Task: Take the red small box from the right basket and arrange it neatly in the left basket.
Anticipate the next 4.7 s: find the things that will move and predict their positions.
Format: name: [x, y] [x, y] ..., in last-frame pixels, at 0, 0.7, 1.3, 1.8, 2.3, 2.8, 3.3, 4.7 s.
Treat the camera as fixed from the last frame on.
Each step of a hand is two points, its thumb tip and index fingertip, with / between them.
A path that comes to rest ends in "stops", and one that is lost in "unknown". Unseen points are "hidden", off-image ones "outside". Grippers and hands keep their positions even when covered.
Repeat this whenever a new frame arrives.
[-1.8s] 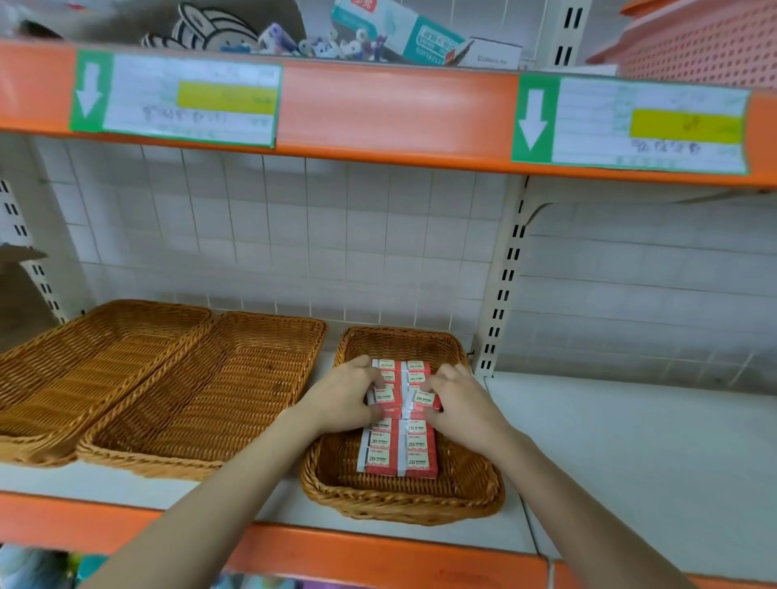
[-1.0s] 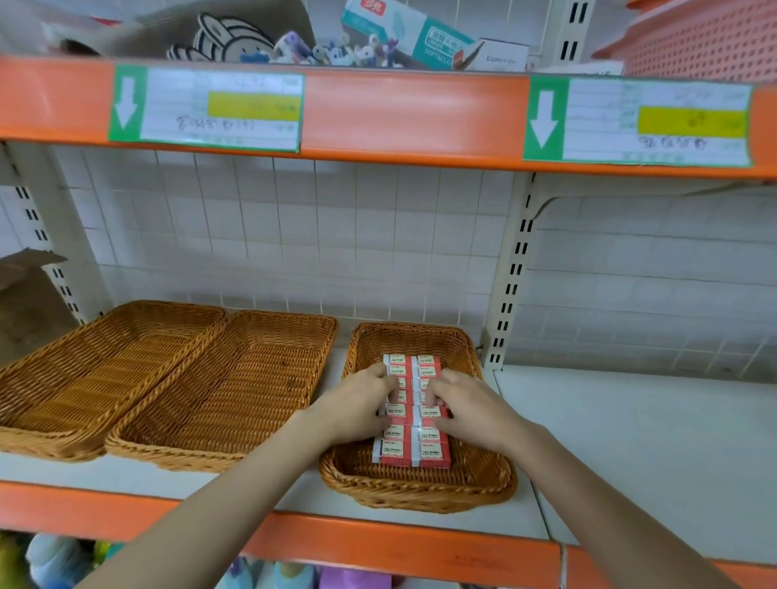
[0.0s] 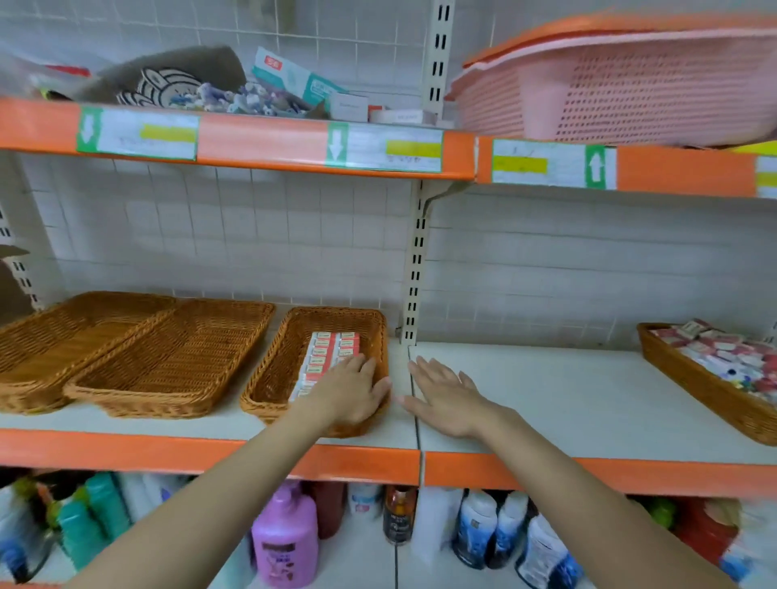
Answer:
small red and white box: hidden hidden hidden hidden hidden [773, 340] [752, 338] [337, 360]
small red and white box: hidden hidden hidden hidden hidden [776, 343] [776, 339] [384, 343]
left hand: [389, 378]/[371, 352] [596, 412]/[571, 366] [735, 393]/[709, 355] [762, 362]/[741, 329] [745, 335]/[723, 342] [745, 356]/[730, 343] [717, 347]/[695, 330] [336, 368]/[325, 353]
right hand: [400, 395]/[411, 358] [607, 422]/[610, 383] [747, 391]/[756, 368] outside [751, 348]/[743, 346] [749, 359]/[773, 363] [739, 344]/[735, 330] [372, 350]/[368, 336]

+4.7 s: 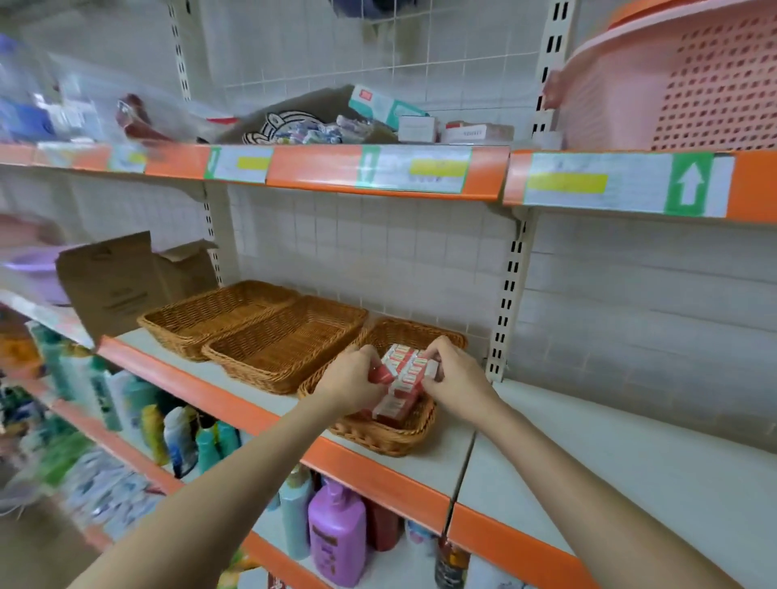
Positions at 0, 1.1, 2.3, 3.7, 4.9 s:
small red and white box: [380, 374] [379, 364] [364, 384] [369, 392] [369, 392]
small red and white box: [430, 369] [413, 379] [398, 394] [395, 400] [395, 400]
left hand: [388, 383]/[382, 366] [388, 365]/[395, 357] [371, 394]/[376, 378] [571, 531]/[566, 458] outside
right hand: [425, 374]/[424, 358] [401, 378]/[408, 361] [389, 398]/[391, 382] [573, 557]/[596, 488] outside

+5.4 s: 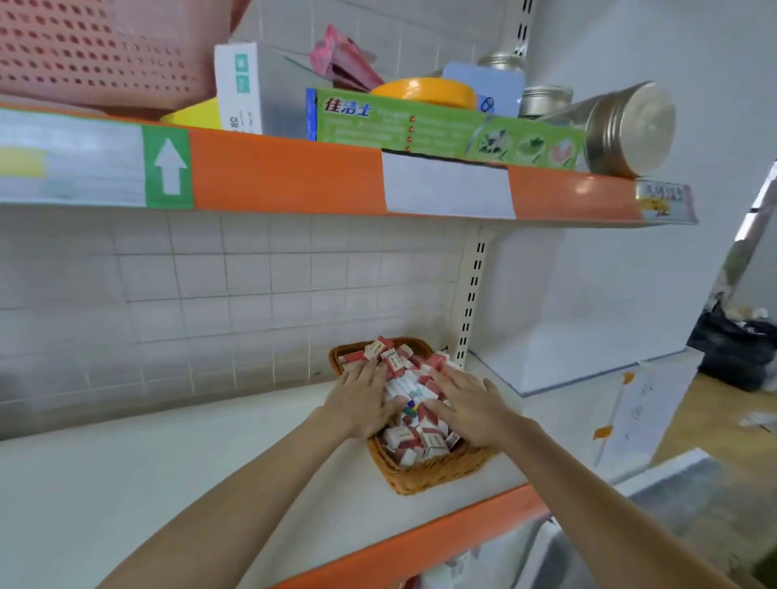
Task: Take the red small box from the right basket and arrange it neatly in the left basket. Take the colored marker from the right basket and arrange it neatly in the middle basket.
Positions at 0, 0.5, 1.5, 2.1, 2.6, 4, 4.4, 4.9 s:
small red and white box: hidden hidden [97, 463] outside outside outside outside outside
small red and white box: hidden [426, 387] [150, 465] outside outside outside outside outside
left hand: [405, 394]/[382, 357] [385, 372]/[376, 361] [99, 469]/[99, 442] outside outside outside outside outside
right hand: [426, 396]/[429, 364] [423, 395]/[414, 371] [130, 472]/[143, 448] outside outside outside outside outside

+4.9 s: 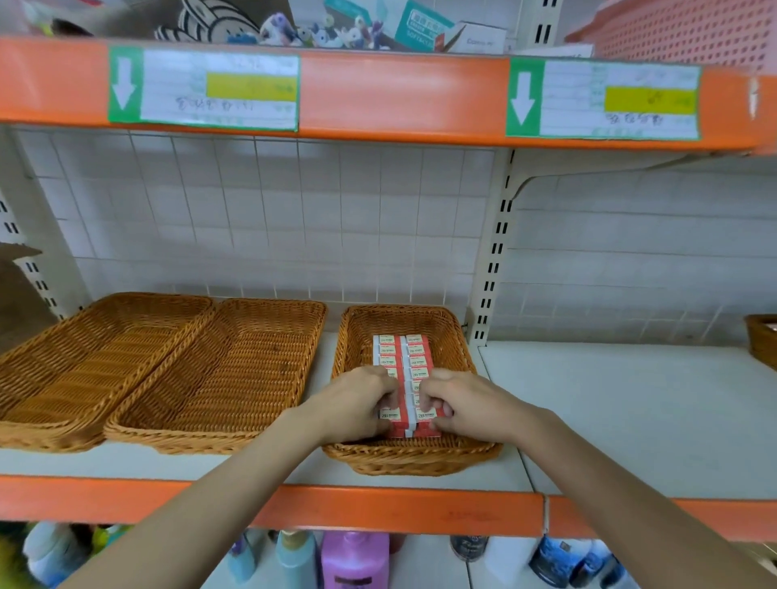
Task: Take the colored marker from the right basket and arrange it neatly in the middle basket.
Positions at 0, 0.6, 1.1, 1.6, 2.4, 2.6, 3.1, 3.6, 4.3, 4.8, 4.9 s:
small red and white box: hidden hidden hidden hidden hidden hidden outside outside outside [564, 400] [512, 401]
small red and white box: hidden hidden hidden hidden hidden hidden outside outside outside [637, 415] [582, 414]
left hand: [394, 417]/[391, 402] [442, 392]/[423, 383] [628, 467]/[582, 401] [748, 428]/[702, 374] outside outside outside outside outside [583, 415]/[562, 401] [537, 411]/[511, 402]
right hand: [427, 417]/[420, 407] [456, 420]/[456, 371] [647, 482]/[620, 413] [767, 448]/[743, 394] outside outside outside outside outside [629, 418]/[617, 397] [574, 417]/[565, 396]

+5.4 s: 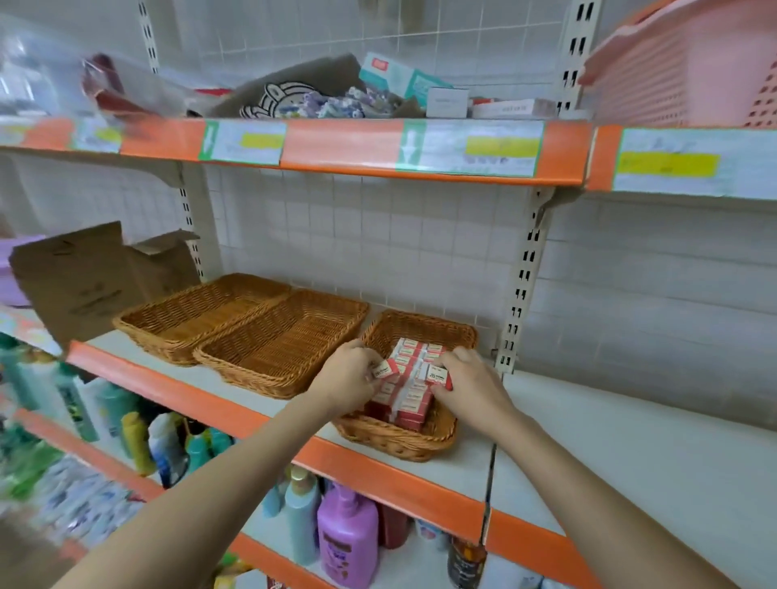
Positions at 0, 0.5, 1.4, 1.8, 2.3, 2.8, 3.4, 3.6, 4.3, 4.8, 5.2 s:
small red and white box: [384, 369] [396, 347] [412, 343] stops
small red and white box: [436, 374] [433, 352] [435, 347] stops
left hand: [389, 373]/[385, 360] [402, 349]/[398, 344] [409, 337]/[418, 332] [413, 336]/[419, 321] [446, 373]/[450, 339] [570, 499]/[560, 431] outside outside outside outside outside
right hand: [429, 376]/[430, 353] [425, 351]/[428, 346] [431, 342]/[430, 338] [434, 344]/[437, 334] [447, 380]/[467, 353] [583, 522]/[590, 465] outside outside outside outside outside

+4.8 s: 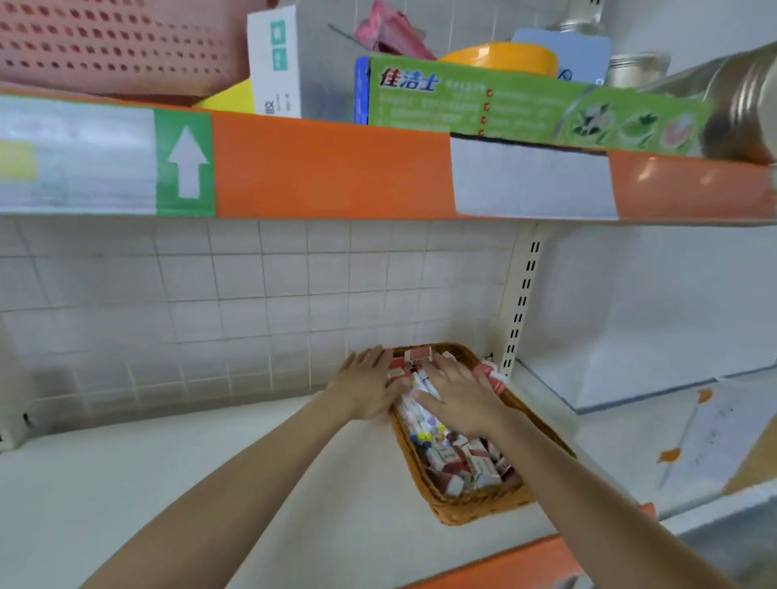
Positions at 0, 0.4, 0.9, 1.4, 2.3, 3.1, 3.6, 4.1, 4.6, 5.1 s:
small red and white box: hidden hidden [403, 368] [291, 448] outside outside outside outside outside outside
small red and white box: [419, 355] [415, 355] [431, 371] [342, 444] outside outside outside outside outside outside
left hand: [407, 377]/[389, 345] [397, 364]/[391, 375] [410, 368]/[405, 353] [293, 460]/[301, 436] outside outside outside outside outside outside
right hand: [414, 388]/[423, 355] [410, 362]/[413, 337] [431, 376]/[428, 349] [334, 450]/[332, 421] outside outside outside outside outside outside

